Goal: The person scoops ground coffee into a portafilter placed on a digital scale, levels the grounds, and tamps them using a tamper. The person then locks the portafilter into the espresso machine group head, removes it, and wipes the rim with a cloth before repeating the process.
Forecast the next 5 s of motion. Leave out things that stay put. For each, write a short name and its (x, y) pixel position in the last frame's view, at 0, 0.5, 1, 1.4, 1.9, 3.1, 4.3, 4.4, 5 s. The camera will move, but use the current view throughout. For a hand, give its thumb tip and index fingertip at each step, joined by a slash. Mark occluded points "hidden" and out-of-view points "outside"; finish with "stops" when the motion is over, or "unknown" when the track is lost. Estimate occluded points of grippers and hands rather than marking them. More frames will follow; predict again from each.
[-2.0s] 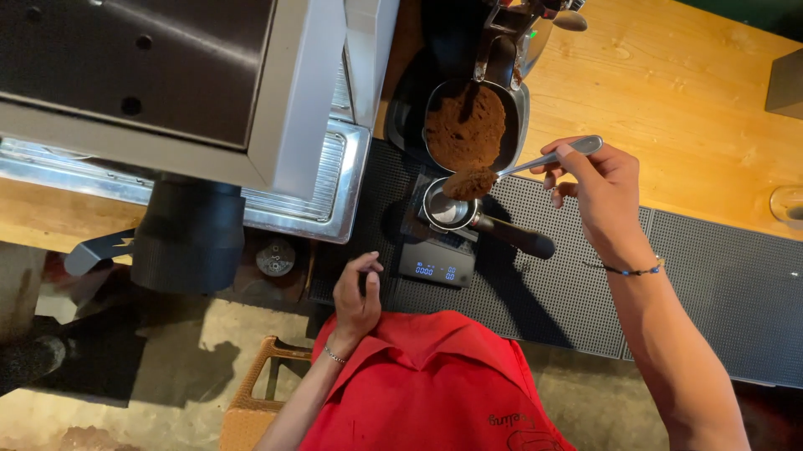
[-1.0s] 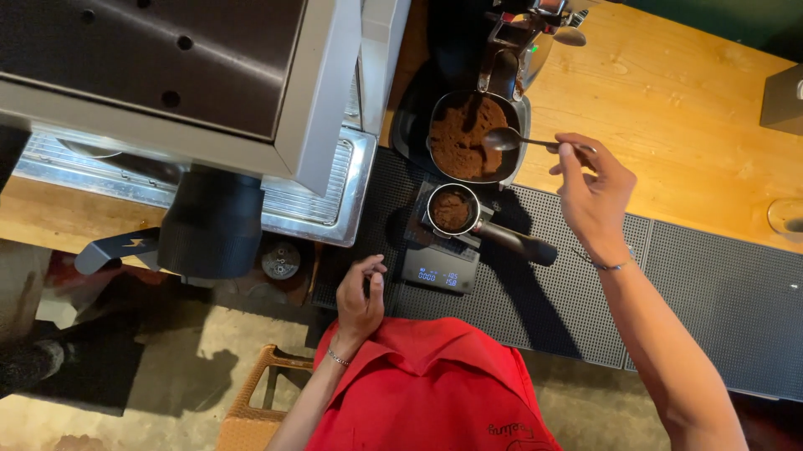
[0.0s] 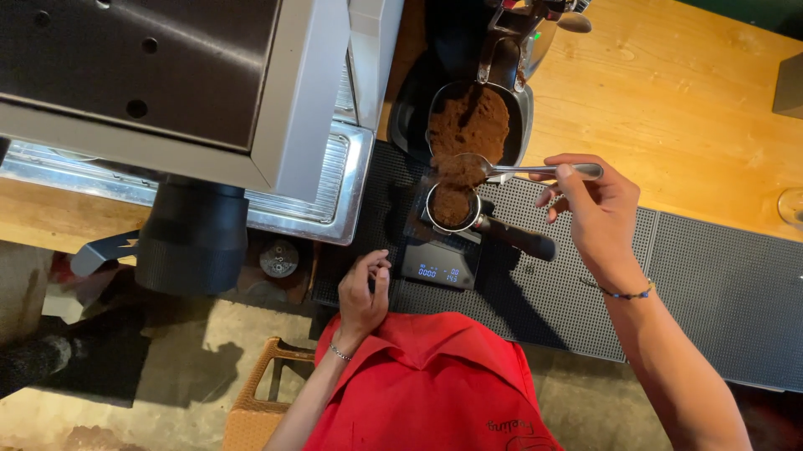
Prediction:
metal spoon: (521, 169) (524, 177) (555, 143) (554, 162) (523, 182) (524, 142) (547, 139) (557, 148) (550, 167)
right hand: (562, 165)/(550, 162) (561, 169)/(547, 167) (580, 144)/(568, 144) (597, 158)/(583, 155) (566, 172)/(550, 173) (548, 173)/(559, 175) (576, 134)/(565, 133) (587, 141)/(574, 142) (587, 161)/(574, 161)

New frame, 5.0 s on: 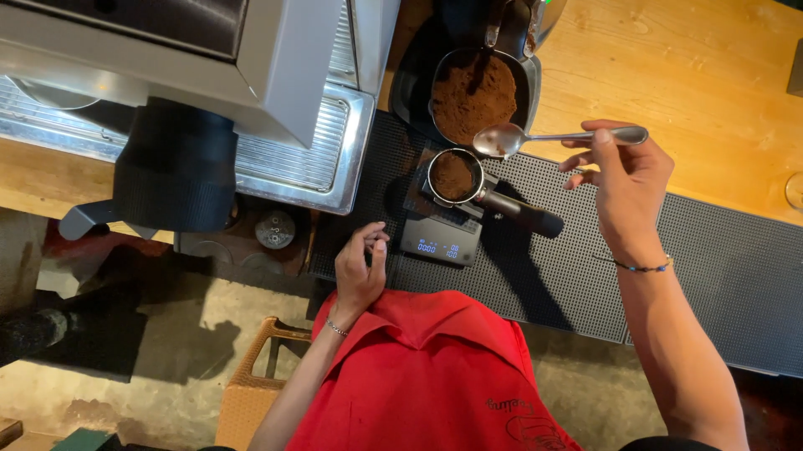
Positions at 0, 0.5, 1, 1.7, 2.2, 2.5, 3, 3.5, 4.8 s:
metal spoon: (558, 137) (540, 161) (525, 157) (547, 108) (525, 123) (525, 123) (525, 123) (525, 125) (522, 129)
left hand: (379, 242)/(381, 226) (378, 242)/(381, 226) (378, 242)/(382, 225) (379, 241)/(382, 226) (381, 241)/(385, 226) (382, 241)/(385, 226) (384, 240)/(387, 227) (386, 239)/(389, 230) (379, 259)/(378, 244)
right hand: (598, 129)/(583, 131) (577, 151)/(568, 148) (567, 143)/(558, 139) (580, 110)/(574, 106) (537, 165)/(543, 165) (538, 165)/(551, 150) (538, 140)/(554, 121) (527, 136)/(531, 128) (534, 189)/(540, 164)

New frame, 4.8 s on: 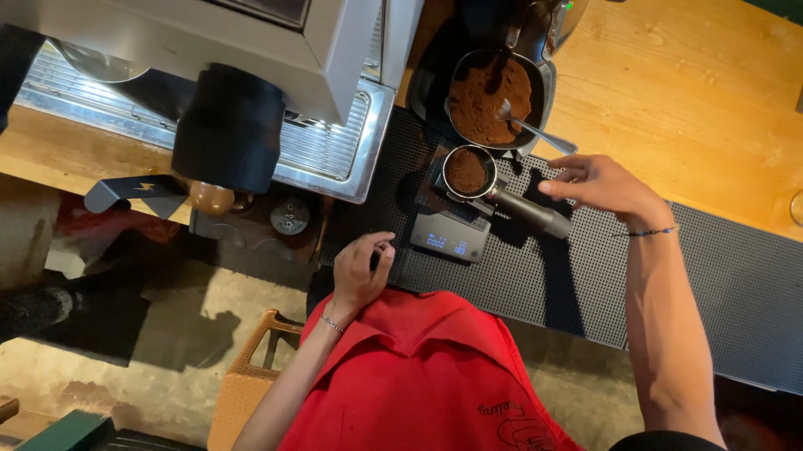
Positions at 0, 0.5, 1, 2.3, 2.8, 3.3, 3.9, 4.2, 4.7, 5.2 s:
metal spoon: (536, 130) (536, 124) (554, 100) (579, 120) (572, 110) (539, 130) stops
black-handled portafilter with coffee grounds: (498, 195) (498, 195) (498, 195) (498, 195) (498, 195) (498, 195) (496, 190) (508, 199) (348, 287) (291, 295)
metal dosing ring: (469, 172) (469, 172) (469, 172) (469, 172) (469, 172) (469, 172) (466, 166) (484, 172) (362, 259) (311, 267)
left hand: (389, 250)/(388, 236) (392, 245)/(391, 236) (393, 244)/(391, 236) (391, 243)/(394, 236) (391, 243)/(394, 237) (395, 242)/(395, 238) (399, 245)/(396, 239) (399, 260)/(401, 248) (308, 309)/(313, 301) (266, 343)/(278, 327)
right hand: (544, 188)/(551, 166) (550, 137)/(557, 139) (587, 99)/(585, 95) (634, 106)/(623, 117) (621, 108)/(616, 103) (539, 194)/(564, 186) (501, 220)/(516, 227) (496, 229)/(501, 229) (338, 302)/(343, 313) (284, 307)/(296, 314)

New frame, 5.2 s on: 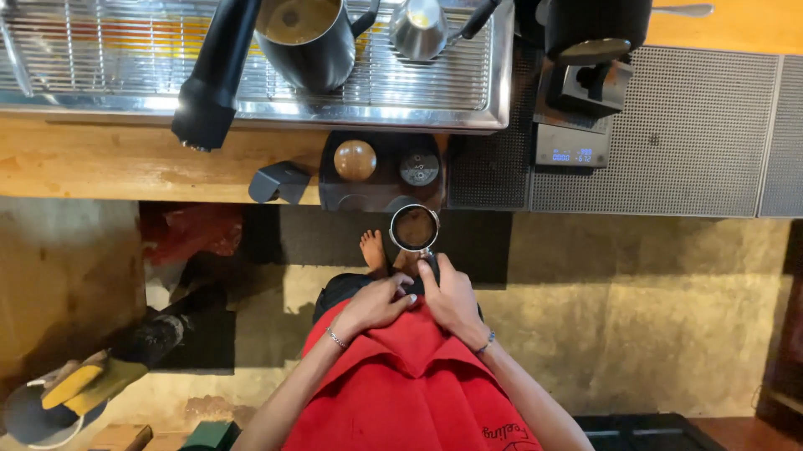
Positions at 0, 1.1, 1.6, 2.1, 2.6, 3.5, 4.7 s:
black-handled portafilter with coffee grounds: (423, 252) (413, 241) (410, 242) (411, 243) (407, 244) (408, 242) (413, 243)
metal dosing ring: (414, 228) (388, 206) stops
round black coffee distributor: (419, 167) (419, 167) (419, 167) (419, 167) (419, 167) (419, 167) (404, 221)
left hand: (414, 300)/(413, 287) (418, 321)/(432, 272) (426, 291)/(422, 289) (426, 289)/(430, 285) (423, 290)/(424, 290) stops
right hand: (422, 263)/(429, 269) (408, 250)/(410, 263) (407, 258)/(443, 209) (436, 273)/(429, 255) (365, 250)/(373, 215) (384, 240)/(391, 234) (418, 222)/(413, 208)

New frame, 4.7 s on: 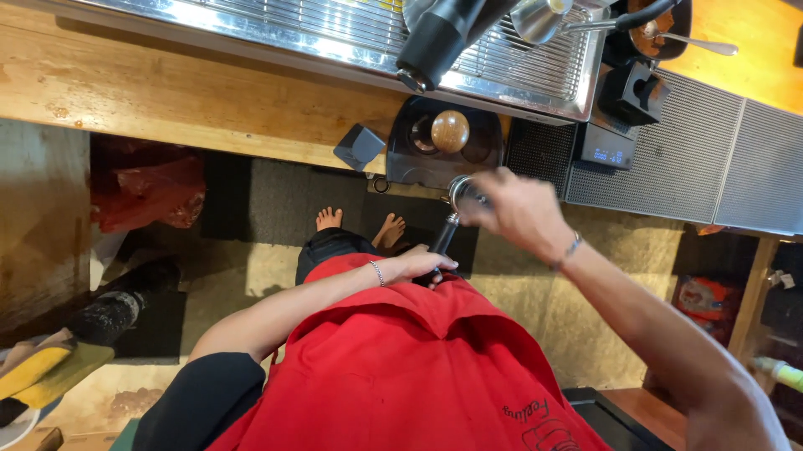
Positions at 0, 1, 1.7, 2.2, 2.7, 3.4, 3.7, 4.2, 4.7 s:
black-handled portafilter with coffee grounds: (453, 220) (453, 219) (455, 223) (453, 227) (456, 225) (455, 217) (449, 213) (313, 205) outside
round black coffee distributor: (472, 195) (500, 180) (487, 159) (477, 144) stops
tamper with round wooden handle: (449, 132) (449, 132) (452, 146) (461, 191) (468, 185) (436, 128) stops
left hand: (455, 265)/(452, 266) (454, 265)/(448, 269) (457, 267)/(449, 268) (457, 269)/(452, 273) (458, 268)/(444, 273) (462, 265)/(451, 265) (444, 281)/(422, 246) (376, 249)/(370, 222) outside/(44, 284)
right hand: (483, 197)/(480, 183) (477, 200)/(493, 152) (443, 146)/(450, 146) (468, 209)/(479, 213) (477, 191)/(483, 201) (456, 167)/(471, 130) (422, 228)/(426, 232) (334, 292)/(345, 300) outside

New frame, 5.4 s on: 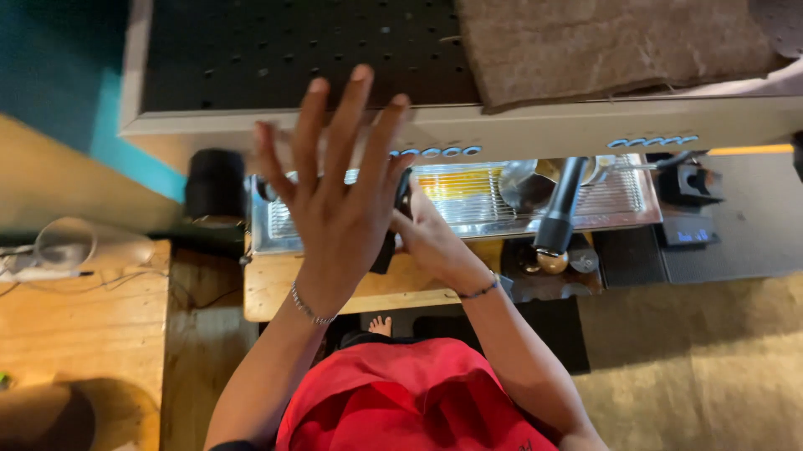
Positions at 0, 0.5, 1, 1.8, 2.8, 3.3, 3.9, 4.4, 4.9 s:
metal dosing ring: (467, 294) (467, 294) (467, 294) (467, 294) (467, 294) (468, 295) (460, 322) (641, 246) (652, 266)
large steel pitcher: (533, 183) (537, 184) (500, 178) (408, 193) stops
black-handled portafilter: (561, 204) (561, 204) (561, 204) (561, 204) (561, 204) (561, 204) (561, 204) (561, 204) (526, 216)
left hand: (416, 147)/(402, 97) (413, 145)/(403, 103) (360, 166)/(402, 125) (395, 372)/(393, 357) (423, 388)/(415, 348) (421, 366)/(410, 338) (394, 355)/(395, 342) (433, 377)/(422, 369) (375, 370)/(370, 368)
right hand: (377, 209)/(383, 189) (520, 218)/(572, 204) (475, 202)/(544, 172) (408, 228)/(459, 187) (466, 332)/(468, 327) (460, 300)/(461, 293) (449, 328)/(446, 329) (616, 261)/(616, 253) (505, 174)/(522, 199)

